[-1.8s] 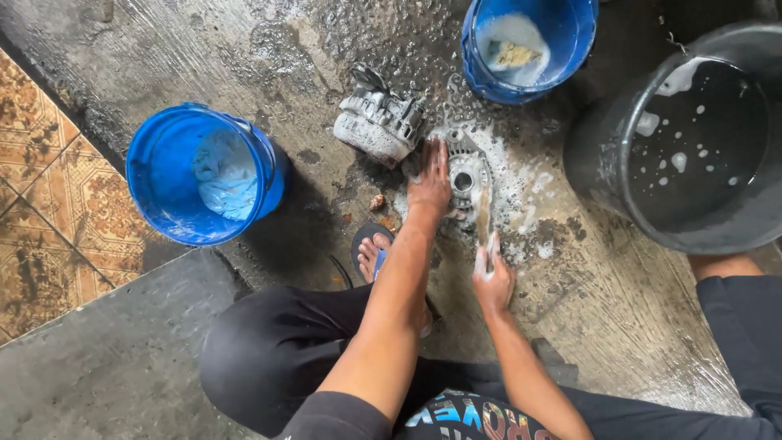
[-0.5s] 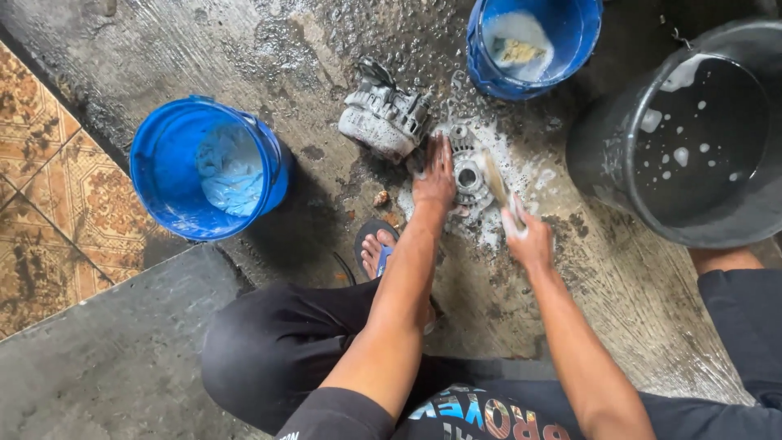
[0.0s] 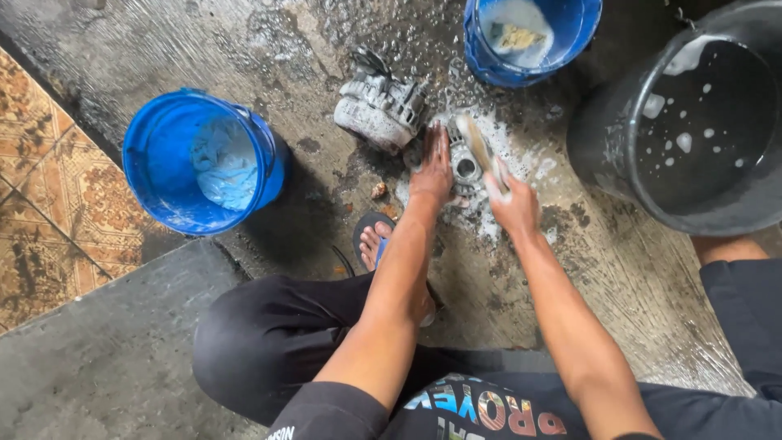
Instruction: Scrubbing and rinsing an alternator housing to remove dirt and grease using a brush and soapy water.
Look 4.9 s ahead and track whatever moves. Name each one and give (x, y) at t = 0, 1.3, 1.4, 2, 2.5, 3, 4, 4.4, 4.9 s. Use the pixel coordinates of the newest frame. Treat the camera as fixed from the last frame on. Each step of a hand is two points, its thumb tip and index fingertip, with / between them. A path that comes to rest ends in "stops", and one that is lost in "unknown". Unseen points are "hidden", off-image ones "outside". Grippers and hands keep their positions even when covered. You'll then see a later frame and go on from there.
wooden scrub brush: (480, 153) (491, 161) (489, 145) (541, 168) (554, 155) (532, 76) (517, 91) (524, 74) (507, 196)
round alternator housing cover: (466, 167) (466, 170) (466, 169) (461, 173) (470, 175) (474, 181) (474, 181) (474, 181) (472, 171)
small blue bucket with suds and sponge: (532, 31) (532, 31) (532, 31) (532, 31) (532, 31) (522, 18) (536, 60) (540, 29) (523, 21)
left hand: (449, 195)/(439, 137) (449, 198)/(439, 134) (451, 195)/(443, 133) (455, 160)/(489, 131) (463, 198)/(450, 136) (487, 68)/(454, 27) (490, 126)/(471, 86) (509, 100)/(465, 60) (477, 206)/(455, 129)
right hand: (481, 183)/(491, 173) (483, 192)/(495, 187) (486, 176)/(500, 172) (528, 205)/(537, 198) (545, 194)/(557, 182) (549, 125)/(557, 101) (527, 108)/(536, 109) (550, 108)/(537, 108) (503, 216)/(508, 212)

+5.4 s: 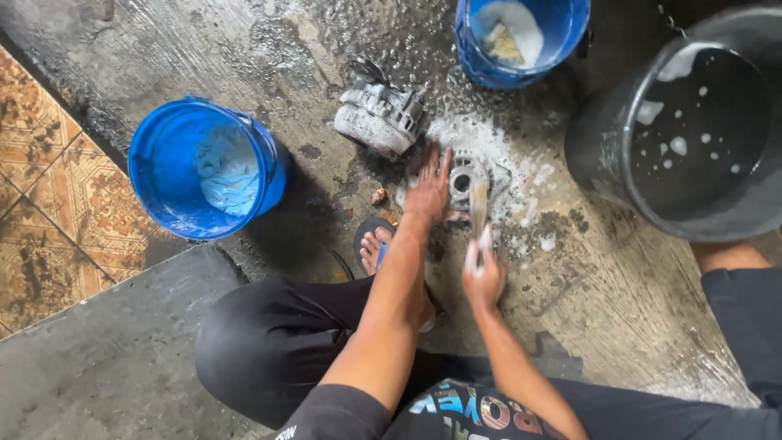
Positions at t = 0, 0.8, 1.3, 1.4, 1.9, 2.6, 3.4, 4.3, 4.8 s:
wooden scrub brush: (479, 213) (477, 223) (488, 177) (485, 170) (483, 211) (475, 156) (478, 174) (489, 220) (574, 43)
round alternator housing cover: (463, 183) (460, 188) (462, 187) (461, 184) (460, 181) (461, 183) (461, 180) (466, 183) (479, 189)
left hand: (454, 214)/(445, 147) (451, 218)/(442, 150) (451, 220)/(443, 153) (451, 220)/(443, 154) (450, 207)/(444, 147) (451, 218)/(442, 154) (453, 216)/(442, 148) (457, 216)/(446, 146) (529, 118)/(465, 68)
right hand: (470, 237)/(478, 229) (473, 244)/(479, 240) (475, 212)/(483, 210) (471, 209)/(477, 212) (476, 235)/(488, 231) (481, 198)/(490, 186) (469, 211)/(482, 204) (483, 243)/(496, 239) (574, 102)/(600, 61)

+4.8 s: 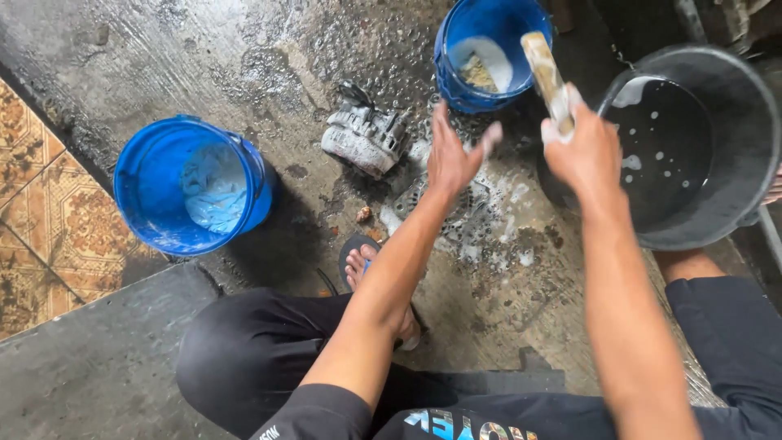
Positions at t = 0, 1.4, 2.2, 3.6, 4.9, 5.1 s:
wooden scrub brush: (546, 76) (500, 127) (518, 208) (488, 181) (489, 215) (481, 158)
round alternator housing cover: (459, 210) (459, 210) (462, 201) (467, 175) (462, 177) (463, 180)
small blue bucket with suds and sponge: (492, 51) (531, 94) (499, 67) stops
left hand: (507, 141)/(449, 95) (478, 136)/(468, 101) (441, 214)/(475, 182) (466, 214)/(445, 154) (454, 208)/(443, 153) (457, 212)/(443, 157)
right hand: (547, 128)/(569, 92) (518, 138)/(509, 136) (537, 225)/(522, 220) (477, 219)/(484, 211) (482, 227)/(488, 211) (481, 190)/(485, 187)

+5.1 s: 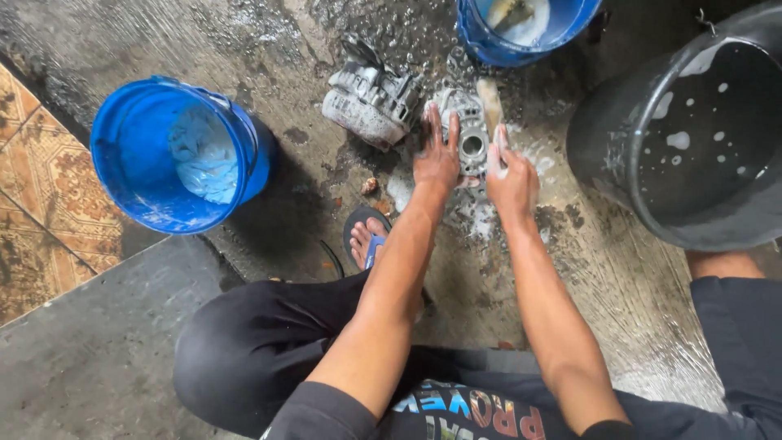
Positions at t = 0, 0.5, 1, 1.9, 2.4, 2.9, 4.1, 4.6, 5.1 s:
wooden scrub brush: (494, 119) (498, 142) (497, 183) (488, 169) (497, 140) (506, 200) (475, 130) (489, 194) (478, 155)
round alternator housing cover: (472, 145) (473, 143) (471, 147) (470, 138) (472, 128) (482, 135) (463, 164) (455, 171) (458, 174)
left hand: (462, 177)/(450, 115) (462, 176)/(453, 115) (466, 182)/(453, 116) (462, 176)/(449, 110) (456, 169)/(444, 103) (459, 162)/(481, 92) (458, 161)/(443, 137) (455, 164)/(440, 144) (455, 167)/(441, 147)
right hand: (491, 157)/(495, 152) (491, 178)/(498, 159) (493, 203)/(501, 186) (480, 198)/(487, 192) (492, 171)/(498, 162) (498, 227)/(503, 218) (475, 174)/(479, 156) (491, 207)/(491, 193) (483, 182)/(484, 169)

